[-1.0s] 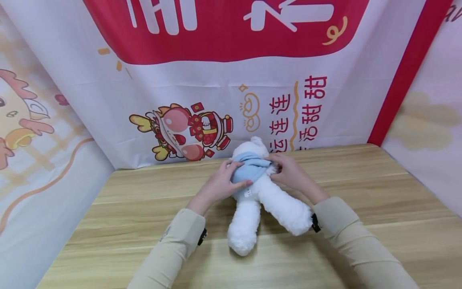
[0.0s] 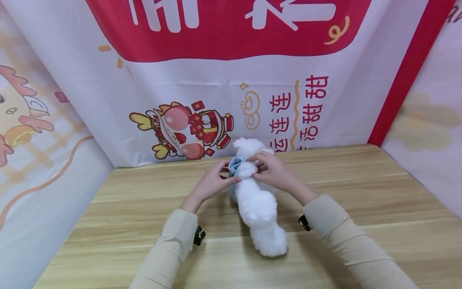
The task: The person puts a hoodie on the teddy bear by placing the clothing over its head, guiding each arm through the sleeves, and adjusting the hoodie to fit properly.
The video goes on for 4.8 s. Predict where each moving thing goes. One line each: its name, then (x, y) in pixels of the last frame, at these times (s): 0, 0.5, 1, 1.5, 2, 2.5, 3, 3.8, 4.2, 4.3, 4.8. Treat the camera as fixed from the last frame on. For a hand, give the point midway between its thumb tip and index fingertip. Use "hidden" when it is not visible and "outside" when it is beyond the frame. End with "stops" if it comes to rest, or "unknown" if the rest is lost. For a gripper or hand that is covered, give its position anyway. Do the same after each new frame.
light blue toy hoodie: (235, 169) (248, 165) (247, 163) (254, 163) (253, 164) (254, 167) (256, 166) (252, 171) stops
left hand: (235, 168) (234, 171) (230, 171) (239, 173) (243, 173) (244, 177) (241, 174) (239, 179) (236, 173) stops
right hand: (248, 168) (258, 183) (264, 176) (266, 170) (259, 171) (260, 181) (262, 179) (260, 179) (259, 178) (259, 177) (263, 175)

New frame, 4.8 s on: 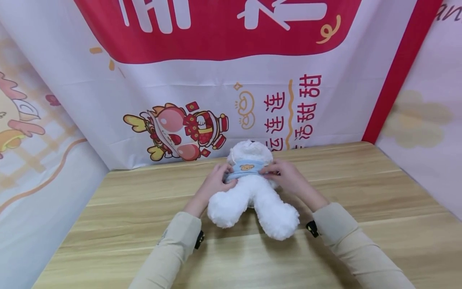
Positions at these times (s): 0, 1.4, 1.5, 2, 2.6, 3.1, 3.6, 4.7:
light blue toy hoodie: (247, 169) (250, 173) (250, 172) (248, 171) (250, 170) (251, 170) (251, 172) (257, 171)
left hand: (231, 176) (238, 184) (239, 185) (241, 183) (245, 183) (247, 181) (245, 178) (255, 177)
right hand: (259, 175) (259, 168) (259, 167) (257, 176) (256, 174) (258, 176) (254, 178) (270, 176)

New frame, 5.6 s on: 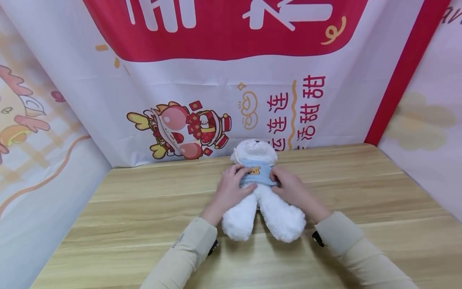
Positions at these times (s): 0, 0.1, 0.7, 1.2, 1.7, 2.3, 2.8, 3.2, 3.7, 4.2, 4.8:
left hand: (251, 176) (251, 177) (258, 184) (257, 183) (254, 187) (259, 190) (261, 190) (263, 187) (262, 186) (262, 183) (262, 182)
right hand: (269, 184) (269, 183) (270, 185) (273, 177) (273, 169) (275, 184) (282, 172) (281, 178) (283, 171) (282, 179) (281, 163)

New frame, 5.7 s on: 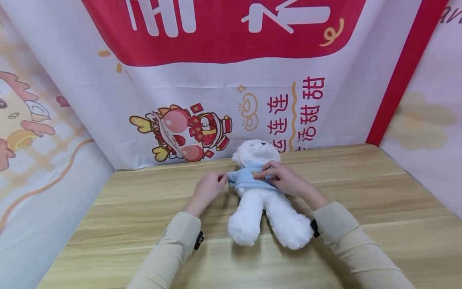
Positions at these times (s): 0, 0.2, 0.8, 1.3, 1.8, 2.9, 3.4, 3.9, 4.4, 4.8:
left hand: (225, 178) (228, 176) (231, 178) (233, 181) (238, 179) (236, 182) (227, 174) (229, 179) (221, 174) (227, 176)
right hand: (258, 178) (259, 180) (260, 182) (257, 187) (251, 185) (252, 187) (252, 189) (248, 183) (246, 187) (247, 182)

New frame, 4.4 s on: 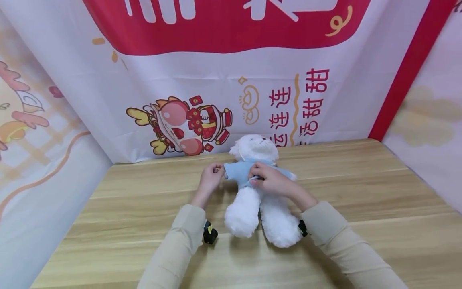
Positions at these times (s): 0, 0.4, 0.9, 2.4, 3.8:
light blue toy hoodie: (244, 173) (245, 170) (246, 174) (254, 172) hidden
right hand: (246, 181) (247, 177) (251, 185) (275, 171) unknown

